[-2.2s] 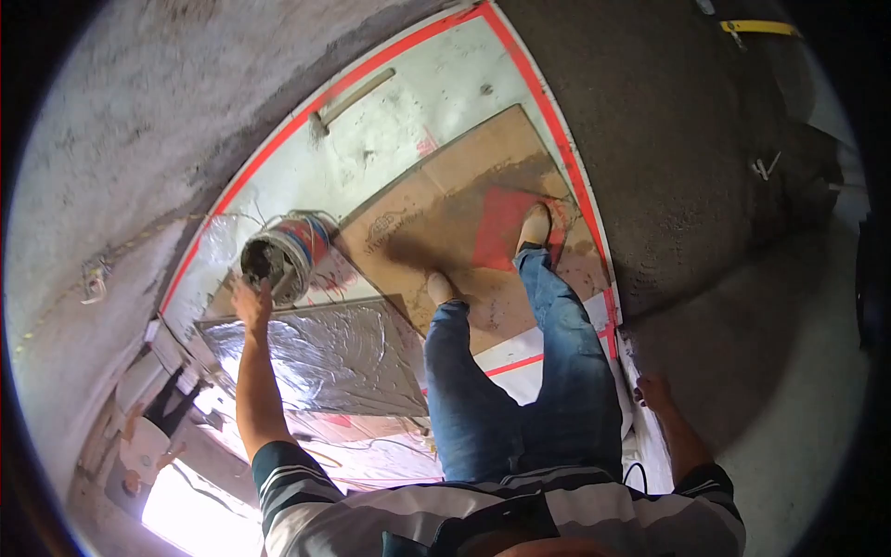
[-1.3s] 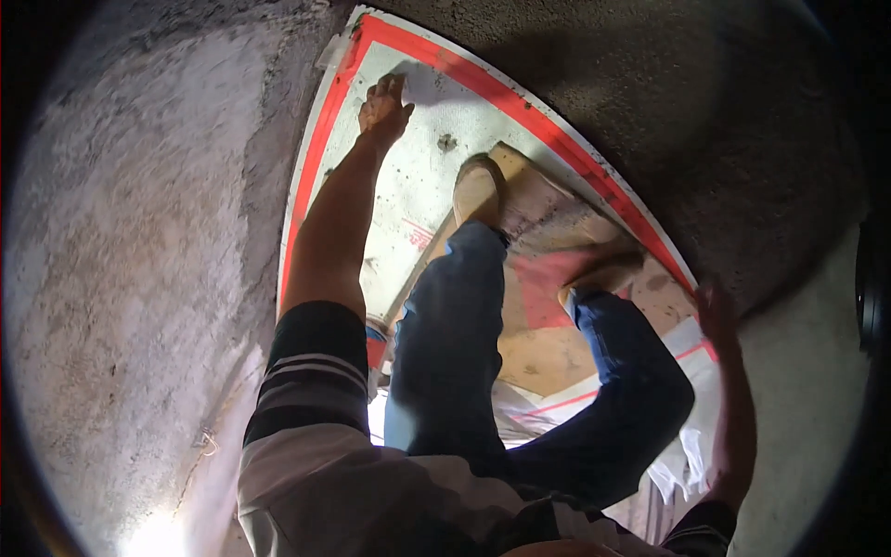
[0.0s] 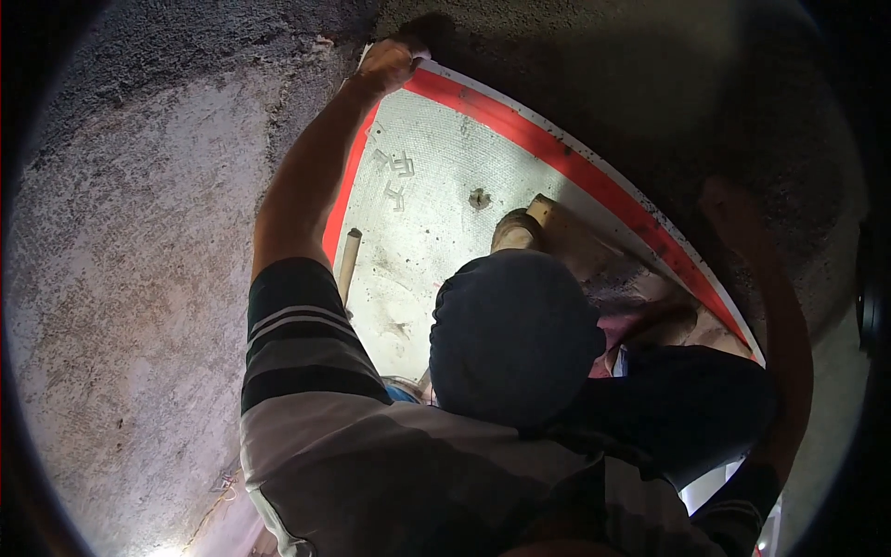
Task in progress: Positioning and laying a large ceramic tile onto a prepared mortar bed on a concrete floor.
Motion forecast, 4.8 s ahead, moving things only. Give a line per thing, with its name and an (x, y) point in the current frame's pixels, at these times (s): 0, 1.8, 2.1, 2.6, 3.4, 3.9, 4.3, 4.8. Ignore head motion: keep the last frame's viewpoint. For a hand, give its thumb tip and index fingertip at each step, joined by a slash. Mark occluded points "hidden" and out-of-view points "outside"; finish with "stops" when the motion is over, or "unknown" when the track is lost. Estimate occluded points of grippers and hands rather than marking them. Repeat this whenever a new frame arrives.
small plastic tile leveling clip: hidden hidden (703, 265) (746, 323) (744, 340) hidden hidden hidden
left hand: (419, 58)/(427, 52) (680, 179)/(684, 187) (710, 251)/(706, 255) (717, 271)/(704, 258) (707, 266)/(695, 248) (699, 261)/(694, 244) (693, 255)/(688, 240) (665, 196)/(651, 182)
right hand: (707, 200)/(714, 201) (679, 230)/(687, 210) (689, 289)/(699, 279) (745, 321)/(744, 318) (751, 331)/(749, 332) (756, 336)/(754, 338) (756, 331)/(755, 337) (751, 373)/(748, 378)

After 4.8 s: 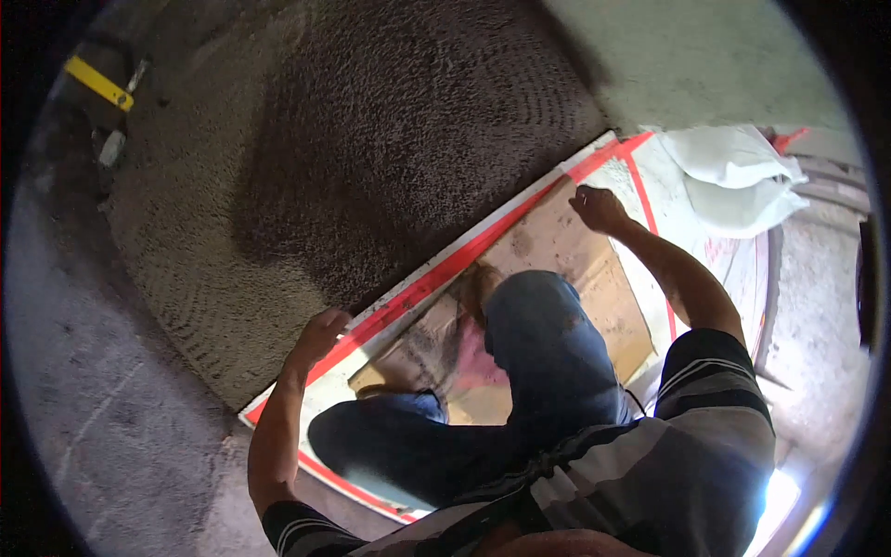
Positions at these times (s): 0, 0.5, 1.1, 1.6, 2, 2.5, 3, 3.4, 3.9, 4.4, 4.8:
mortar bucket: hidden (537, 514) (537, 514) (537, 514) (537, 514) (536, 515) (515, 528) (467, 536) (497, 546) stops
wooden-handled trowel: hidden hidden (553, 531) (553, 531) (553, 531) (553, 531) (536, 534) (482, 533) outside stops
left hand: (347, 323)/(346, 318) (316, 506)/(307, 495) (776, 348)/(767, 339) (724, 438)/(719, 428) (627, 514)/(618, 500) (581, 502)/(567, 493) (555, 516)/(542, 506) (508, 528)/(494, 516) (601, 523)/(593, 517) (648, 510)/(640, 510) (640, 506)/(629, 505)
right hand: (570, 201)/(579, 201) (679, 490)/(673, 485) outside outside outside/(494, 553) (500, 540)/(498, 522) (474, 554)/(468, 536) outside/(416, 539) outside outside outside

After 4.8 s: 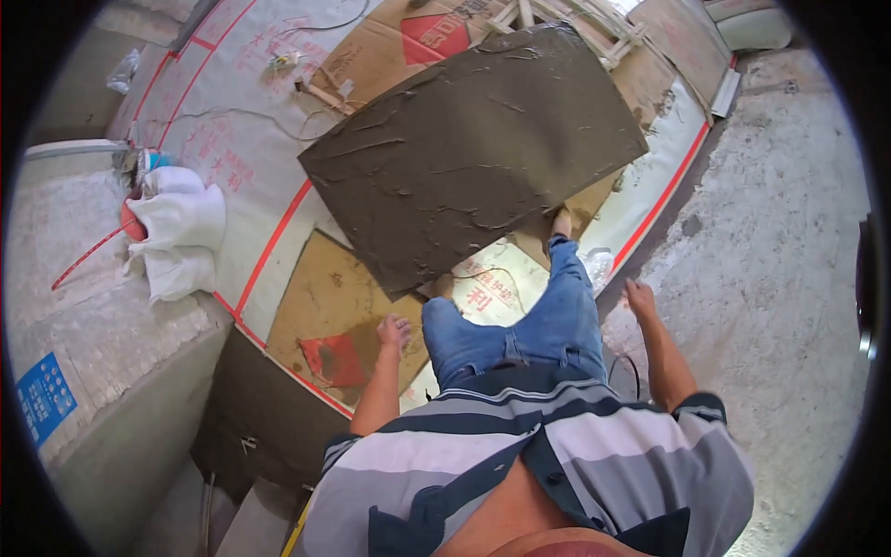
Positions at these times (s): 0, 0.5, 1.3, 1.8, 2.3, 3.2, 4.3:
large ceramic tile: (471, 149) (471, 149) (471, 149) (471, 149) (471, 149) (517, 158) (515, 158)
left hand: (391, 312)/(400, 314) (467, 328)/(469, 327) (616, 212)/(611, 214) (611, 195)/(614, 196) (583, 226)/(585, 226) (572, 215)/(572, 207) (575, 216)/(575, 214)
right hand: (628, 279)/(625, 289) (677, 174)/(676, 188) (698, 85)/(698, 95) (672, 75)/(676, 84) (614, 91)/(615, 97) stops

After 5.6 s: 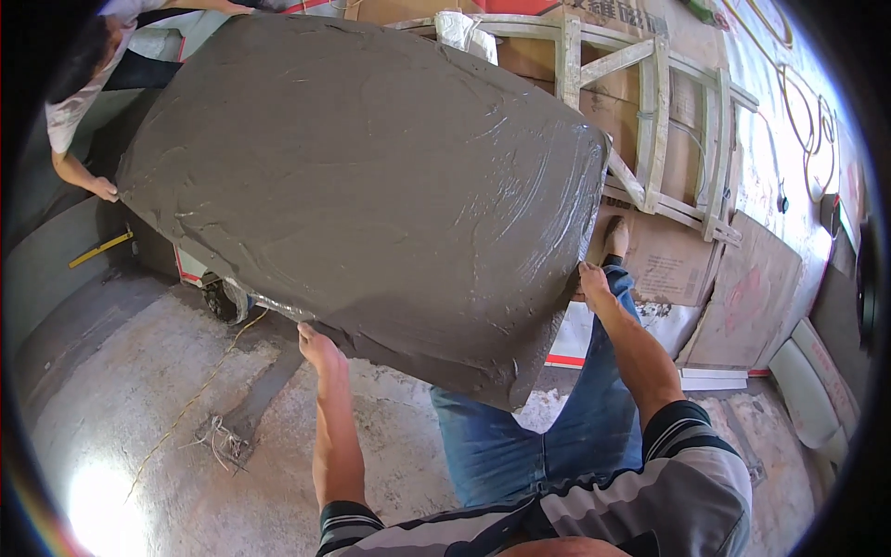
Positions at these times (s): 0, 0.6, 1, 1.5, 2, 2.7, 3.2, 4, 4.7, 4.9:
large ceramic tile: (376, 195) (366, 203) (350, 176) (332, 154) (381, 120) (500, 50) (541, 14) outside outside outside
left hand: (299, 324)/(309, 315) (245, 280)/(263, 281) (204, 221)/(231, 240) (190, 196)/(215, 222) (180, 156)/(213, 188) outside unknown
right hand: (581, 262)/(572, 264) (599, 237)/(592, 245) (616, 218)/(611, 227) (619, 222)/(607, 228) (638, 204)/(627, 212) (681, 174)/(676, 175) (696, 146)/(689, 154) (683, 110)/(689, 124) unknown

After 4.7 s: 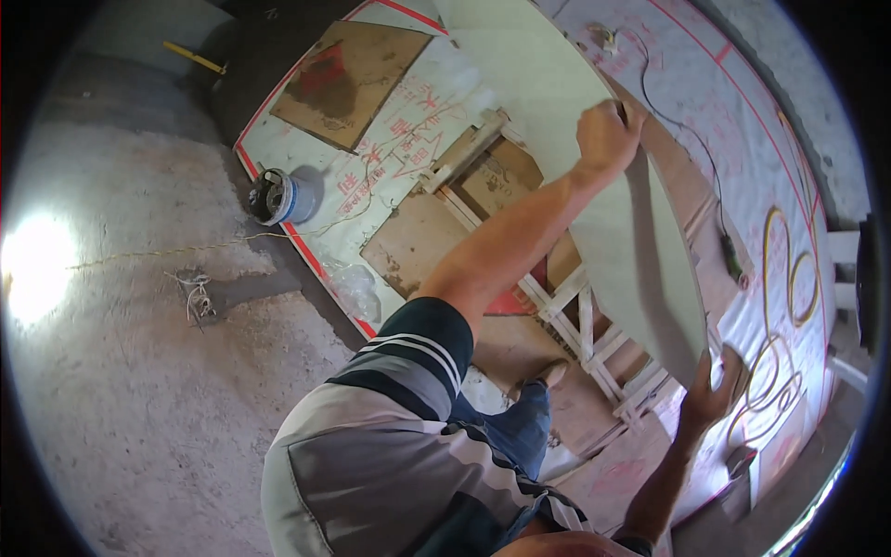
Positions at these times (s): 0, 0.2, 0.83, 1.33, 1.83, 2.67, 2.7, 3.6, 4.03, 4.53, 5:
large ceramic tile: (592, 174) (587, 156) (567, 134) (552, 111) (596, 139) (622, 230) (623, 231) (678, 280) (683, 279) (694, 276) (667, 261)
left hand: (634, 108)/(624, 122) (641, 112)/(629, 126) (643, 111)/(637, 126) (652, 132)/(632, 132) (616, 242)/(602, 235) (572, 331)/(567, 341) (576, 329)/(572, 340) (603, 309)/(611, 315) (618, 318)/(625, 321) (616, 324)/(620, 326) (596, 287)/(604, 290)
right hand: (706, 356)/(716, 351) (706, 304)/(716, 299) (706, 296)/(710, 298) (705, 293)/(719, 295) (713, 295)/(726, 297) (708, 293)/(720, 300) (712, 296)/(723, 303) (772, 340)/(797, 331) (776, 332)/(801, 325) (767, 336)/(785, 329) (790, 332)/(804, 327)

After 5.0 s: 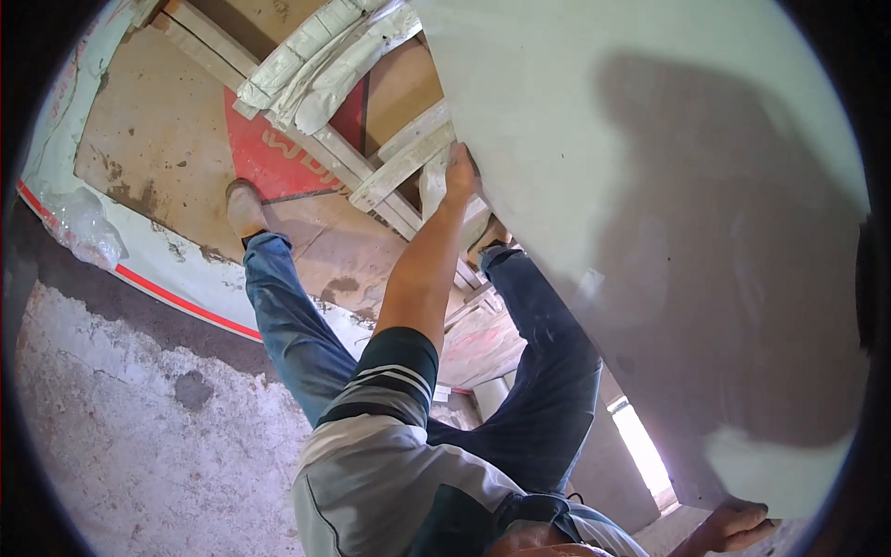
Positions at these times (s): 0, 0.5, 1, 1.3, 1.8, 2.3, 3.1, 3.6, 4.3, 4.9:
large ceramic tile: (661, 209) (685, 167) (700, 160) (732, 167) (724, 145) (750, 79) (736, 71) (743, 87) (713, 84) (703, 86)
left hand: (482, 151)/(492, 153) (495, 149)/(509, 149) (493, 204)/(504, 207) (472, 221)/(482, 224) (454, 222)/(468, 220) (463, 219)/(481, 222) (457, 222)/(473, 224) (476, 216)/(492, 215) (453, 214)/(464, 219) (440, 226)/(441, 234)

